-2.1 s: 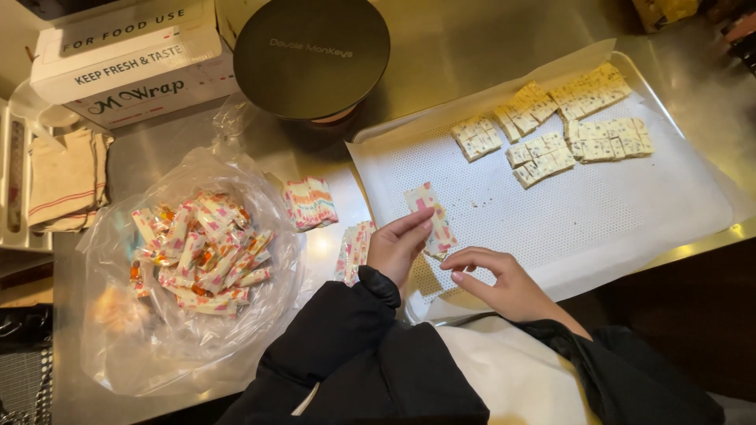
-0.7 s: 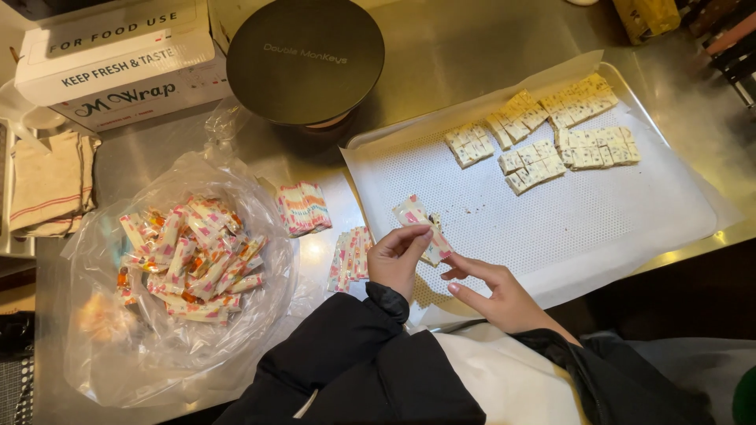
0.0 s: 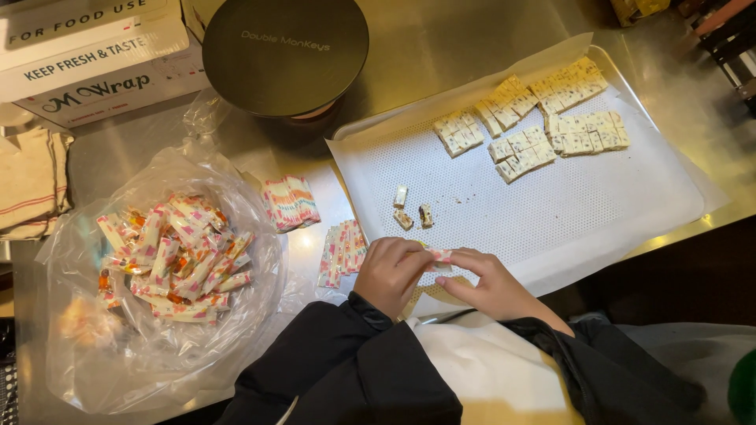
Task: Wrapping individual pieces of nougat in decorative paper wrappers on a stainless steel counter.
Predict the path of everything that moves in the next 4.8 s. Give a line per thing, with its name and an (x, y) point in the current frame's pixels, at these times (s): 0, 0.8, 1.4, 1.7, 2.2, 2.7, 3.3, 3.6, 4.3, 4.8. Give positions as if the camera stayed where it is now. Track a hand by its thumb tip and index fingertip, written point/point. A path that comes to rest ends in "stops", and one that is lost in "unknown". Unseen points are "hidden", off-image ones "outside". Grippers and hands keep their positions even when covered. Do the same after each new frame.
pink-patterned candy wrapper: (432, 256) (383, 241) (385, 240) (393, 243) (416, 247) (428, 246) (438, 253) (444, 251) (460, 258) (455, 273)
small white nougat piece: hidden (419, 248) (425, 244) (434, 242) (457, 237) (466, 240) (471, 248) (472, 245) (489, 231) (476, 247)
left hand: (431, 263)/(434, 259) (374, 252)/(374, 251) (373, 249)/(375, 248) (380, 252)/(382, 251) (401, 256)/(404, 255) (413, 253)/(416, 252) (420, 255)/(422, 254) (422, 256)/(427, 257) (449, 258)/(432, 234) (458, 262)/(451, 236)
right hand: (439, 283)/(430, 271) (447, 248)/(445, 229) (433, 246)/(434, 242) (437, 255)/(436, 235) (462, 247)/(457, 228) (470, 251)/(467, 234) (481, 253)/(474, 242) (477, 252)/(470, 239) (493, 238)/(493, 222) (479, 252)/(474, 245)

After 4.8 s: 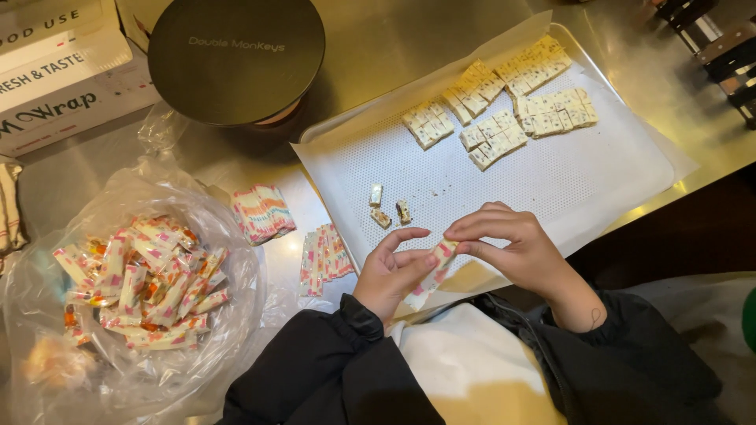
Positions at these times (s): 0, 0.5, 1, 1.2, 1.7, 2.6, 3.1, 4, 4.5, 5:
pink-patterned candy wrapper: (432, 272) (433, 243) (430, 247) (429, 251) (450, 278) (464, 300) (461, 291) (232, 251) (73, 273) hidden
left hand: (434, 260)/(427, 233) (433, 254)/(414, 226) (439, 258)/(426, 229) (442, 263)/(432, 231) (459, 294)/(453, 260) (462, 308)/(465, 282) (463, 309)/(468, 273) (237, 249)/(227, 241) (80, 275)/(72, 271) (282, 257)/(270, 249)
right hand: (453, 249)/(447, 242) (457, 243)/(458, 219) (456, 247)/(441, 240) (461, 251)/(441, 248) (508, 273)/(459, 271) (471, 293)/(457, 207) (461, 292)/(440, 224) (438, 230)/(427, 218) (464, 221)/(454, 208) (482, 200)/(481, 208)

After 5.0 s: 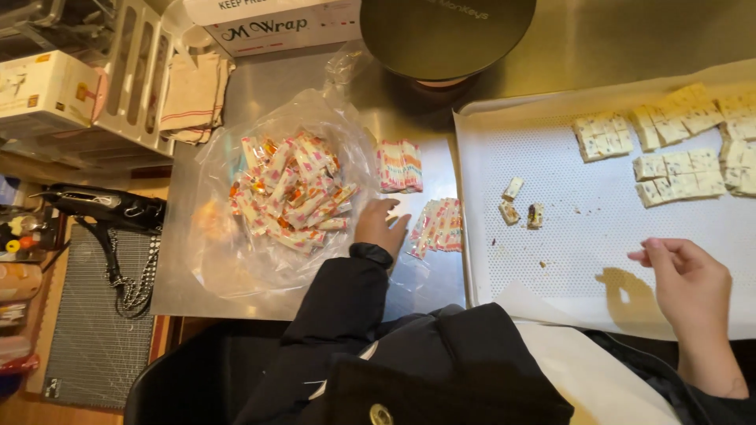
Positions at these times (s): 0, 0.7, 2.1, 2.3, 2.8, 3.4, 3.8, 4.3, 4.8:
pink-patterned candy wrapper: hidden hidden (538, 217) (550, 222) (539, 224) (544, 237) (550, 258) (549, 265) (538, 265)
left hand: (407, 215)/(399, 203) (410, 229)/(406, 230) (543, 231)/(525, 212) (566, 234)/(546, 207) (556, 238)/(535, 212) (561, 254)/(525, 193) (546, 260)/(544, 250) (545, 271)/(539, 262) (536, 272)/(527, 263)
right hand: (651, 241)/(644, 250) (666, 244)/(651, 240) (562, 265)/(565, 253) (564, 268)/(566, 248) (563, 270)/(569, 257) (567, 272)/(570, 254) (555, 277)/(550, 270) (562, 281)/(549, 280) (542, 287)/(537, 282)

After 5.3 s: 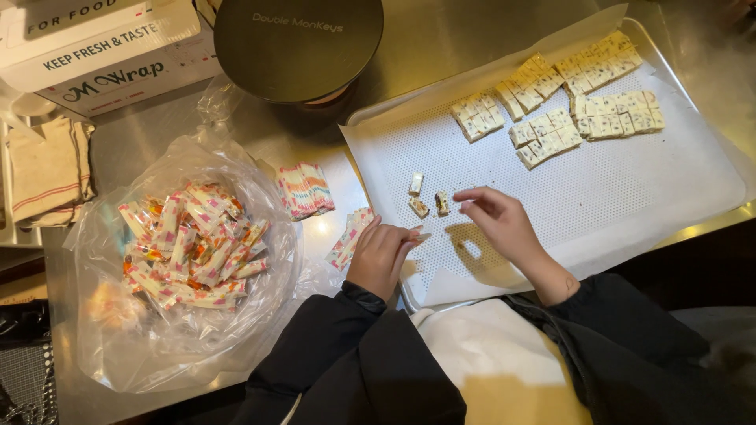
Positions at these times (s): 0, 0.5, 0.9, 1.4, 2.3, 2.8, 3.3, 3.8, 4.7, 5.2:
pink-patterned candy wrapper: (416, 237) (410, 237) (410, 233) (431, 238) (443, 249) (442, 247) (447, 244) (455, 244) (458, 222) (458, 223)
small nougat piece with dark bits: (442, 204) (427, 206) (433, 207) (464, 222) (468, 244) (464, 239) (472, 235) (481, 230) (498, 202) (488, 205)
left hand: (417, 242)/(412, 236) (412, 242)/(407, 237) (413, 242)/(408, 236) (433, 246)/(429, 240) (441, 248)/(438, 246) (440, 247)/(439, 245) (443, 243)/(442, 241) (453, 249)/(451, 246) (454, 221)/(455, 219) (452, 220)/(451, 218)
right hand: (463, 209)/(455, 197) (436, 210)/(430, 199) (434, 220)/(436, 207) (473, 234)/(473, 213) (489, 247)/(473, 241) (487, 241)/(469, 238) (490, 241)/(479, 231) (498, 240)/(488, 230) (510, 211)/(502, 194) (500, 216)/(495, 198)

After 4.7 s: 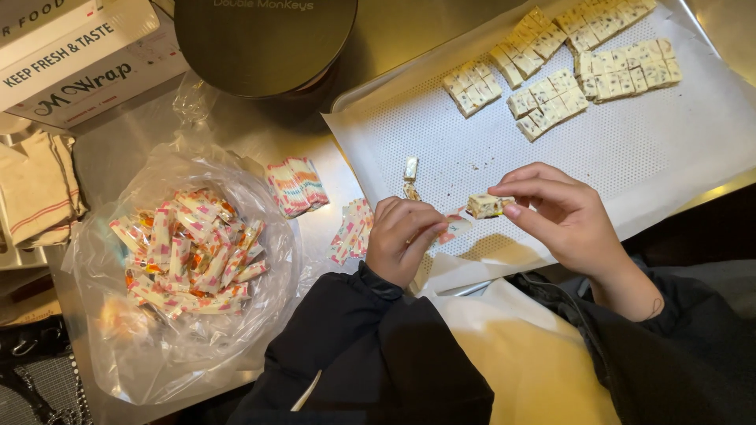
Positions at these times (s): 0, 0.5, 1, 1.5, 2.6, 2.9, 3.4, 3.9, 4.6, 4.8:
pink-patterned candy wrapper: (449, 224) (448, 227) (450, 240) (457, 247) (458, 239) (450, 240) (450, 234) (451, 229) (466, 251) (467, 242)
small nougat piece with dark bits: (488, 207) (478, 209) (483, 231) (486, 238) (480, 224) (474, 226) (467, 222) (467, 222) (474, 245) (478, 238)
left hand: (444, 223)/(445, 221) (442, 224)/(441, 221) (443, 233)/(442, 232) (450, 241)/(453, 238) (465, 241)/(455, 224) (470, 242)/(455, 213) (463, 240)/(449, 206) (468, 241)/(452, 206) (479, 259)/(477, 233) (479, 256)/(475, 229)
right hand: (503, 210)/(493, 192) (493, 217)/(487, 198) (504, 235)/(493, 224) (515, 241)/(495, 233) (504, 230)/(481, 222) (494, 240)/(475, 224) (484, 243)/(482, 211) (488, 247)/(483, 228) (484, 261)/(483, 248) (488, 264)/(505, 215)

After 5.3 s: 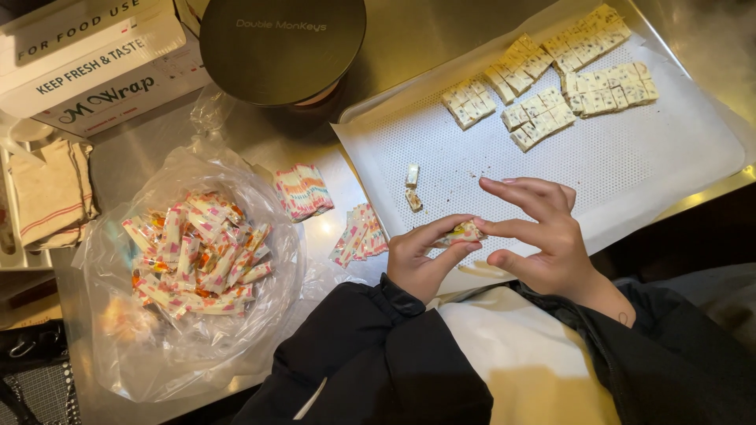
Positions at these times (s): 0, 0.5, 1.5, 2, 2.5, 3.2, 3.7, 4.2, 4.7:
pink-patterned candy wrapper: (459, 235) (465, 240) (450, 243) (459, 252) (126, 248) hidden hidden hidden hidden
pink-patterned candy wrapper: hidden hidden hidden hidden hidden hidden (406, 216) (449, 227) (420, 212)
left hand: (480, 244)/(472, 216) (483, 247)/(477, 226) (449, 255)/(454, 231) (459, 261)/(467, 239) (132, 242)/(131, 238) (351, 250)/(333, 243) (410, 223)/(403, 219) (455, 235)/(440, 235) (433, 211)/(435, 216)
right hand: (484, 263)/(475, 230) (499, 271)/(478, 250) (530, 210)/(496, 189) (478, 227)/(471, 250) (542, 169)/(520, 180) (497, 207)/(509, 213) (460, 225)/(453, 196) (465, 229)/(461, 201) (447, 253)/(438, 247)

